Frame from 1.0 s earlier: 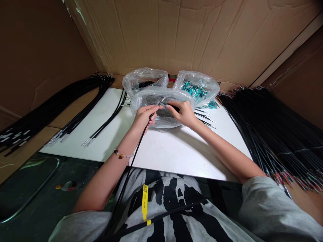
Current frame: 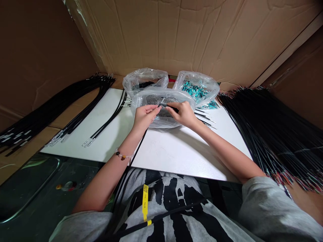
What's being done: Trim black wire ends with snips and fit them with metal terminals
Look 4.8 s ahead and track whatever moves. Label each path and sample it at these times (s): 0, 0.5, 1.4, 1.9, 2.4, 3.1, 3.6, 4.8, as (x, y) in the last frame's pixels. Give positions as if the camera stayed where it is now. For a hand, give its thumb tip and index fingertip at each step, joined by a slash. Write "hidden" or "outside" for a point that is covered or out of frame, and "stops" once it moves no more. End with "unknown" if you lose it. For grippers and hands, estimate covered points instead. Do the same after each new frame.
black cable with stripped end: (146, 132) (156, 110) (147, 135) (146, 137) (155, 111) (155, 110) (156, 111) (168, 116)
black thread snips: (172, 109) (172, 109) (172, 109) (172, 109) (172, 110) (172, 110) (172, 110) (186, 99)
left hand: (162, 108)/(160, 108) (161, 109)/(160, 109) (161, 109)/(163, 113) (162, 110)/(162, 109) (161, 110)/(161, 109) (160, 110)/(160, 109) (158, 111)/(160, 109) (169, 119)/(177, 118)
right hand: (165, 107)/(164, 110) (166, 108)/(165, 111) (165, 108)/(165, 109) (166, 108)/(165, 109) (166, 108)/(165, 110) (165, 108)/(165, 111) (165, 108)/(165, 111) (178, 102)/(174, 104)

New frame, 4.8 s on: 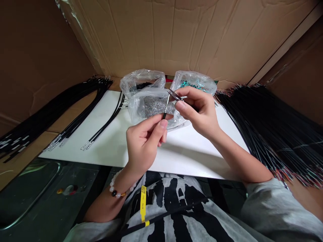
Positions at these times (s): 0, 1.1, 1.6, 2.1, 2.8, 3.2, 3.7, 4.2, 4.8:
black cable with stripped end: (164, 117) (161, 141) (158, 141) (154, 141) (162, 144) (163, 143) (161, 144) (156, 130) (158, 146)
black thread snips: (181, 100) (191, 131) (181, 137) (190, 134) (185, 136) (184, 137) (191, 145) (201, 156) (181, 140)
left hand: (165, 121)/(173, 119) (160, 148)/(175, 150) unknown
right hand: (172, 103)/(170, 105) (182, 140)/(178, 133) (176, 144)/(175, 134) (182, 145)/(176, 132) (180, 141)/(177, 142) (181, 142)/(180, 146) unknown

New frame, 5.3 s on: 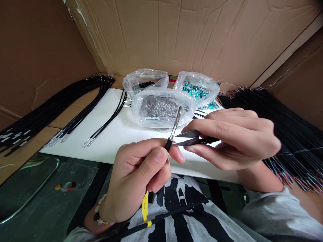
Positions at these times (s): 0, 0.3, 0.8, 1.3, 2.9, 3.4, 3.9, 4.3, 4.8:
black cable with stripped end: (168, 145) (168, 144) (166, 147) (165, 148) (164, 142) (164, 136) (163, 136) (162, 135) (161, 143)
black thread snips: (195, 138) (191, 138) (196, 141) (192, 141) (199, 134) (193, 135) (193, 133) (190, 134) (189, 140)
left hand: (164, 148)/(181, 167) (165, 146)/(183, 169) (158, 144)/(183, 181) (161, 144)/(182, 179) (129, 146)/(154, 162) (146, 140)/(154, 160) unknown
right hand: (184, 142)/(181, 136) (181, 139)/(179, 137) (178, 154)/(182, 147) (181, 149)/(184, 155) (181, 143)/(187, 146) (179, 139)/(183, 141) (182, 143)/(180, 139) (180, 139)/(184, 141) (180, 144)/(180, 148)

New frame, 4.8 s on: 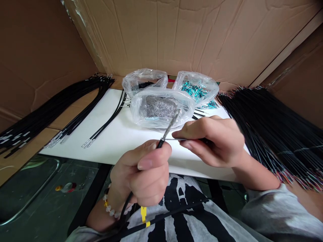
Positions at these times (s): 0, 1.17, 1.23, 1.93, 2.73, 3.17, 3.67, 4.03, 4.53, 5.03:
left hand: (147, 150)/(141, 169) (160, 138)/(172, 155) (160, 138)/(172, 155) (158, 143)/(167, 174) (159, 147)/(173, 157) (155, 149)/(173, 152) (158, 151)/(174, 150) (159, 152)/(175, 155) (160, 152)/(172, 152) (161, 149)/(172, 147)
right hand: (179, 144)/(179, 148) (180, 140)/(174, 141) (181, 139)/(174, 141) (176, 155)/(172, 137) (173, 147)/(175, 140) (171, 143)/(176, 142) (172, 147)/(177, 141) (175, 145)/(178, 142) (174, 147)/(178, 142) (172, 147)/(177, 142)

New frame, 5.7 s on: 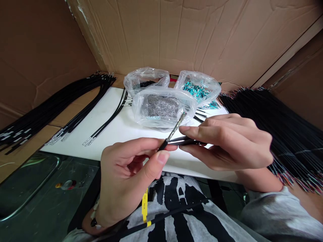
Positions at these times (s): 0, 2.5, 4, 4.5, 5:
black cable with stripped end: (163, 145) (149, 124) (166, 128) (158, 123) (169, 133)
black thread snips: (188, 141) (191, 110) (201, 119) (205, 121) (205, 107)
right hand: (176, 148)/(181, 139) (177, 105)/(160, 90) (182, 114)/(177, 116) (174, 124)/(172, 123) (177, 121)/(182, 123)

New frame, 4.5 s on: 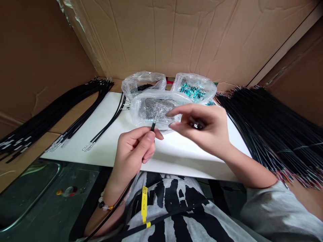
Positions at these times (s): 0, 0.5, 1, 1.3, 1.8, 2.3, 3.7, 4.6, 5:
black cable with stripped end: (153, 127) (163, 136) (162, 134) (158, 129) (165, 142) (154, 128) (161, 129) stops
black thread snips: (197, 124) (196, 110) (180, 113) (185, 110) (183, 116) (189, 109) (177, 143) (191, 109) (193, 105)
left hand: (154, 129)/(160, 140) (165, 139)/(173, 146) (161, 137)/(169, 138) (157, 134)/(167, 139) (164, 145)/(172, 164) (154, 131)/(162, 147) (164, 134)/(158, 152) (161, 135)/(167, 133) (162, 136)/(168, 133)
right hand: (167, 127)/(166, 127) (169, 125)/(175, 126) (167, 132)/(174, 133) (168, 114)/(165, 122) (169, 139)/(172, 136) (170, 116)/(169, 113) (164, 129)/(165, 132) (166, 113)/(171, 119) (168, 112)/(172, 117)

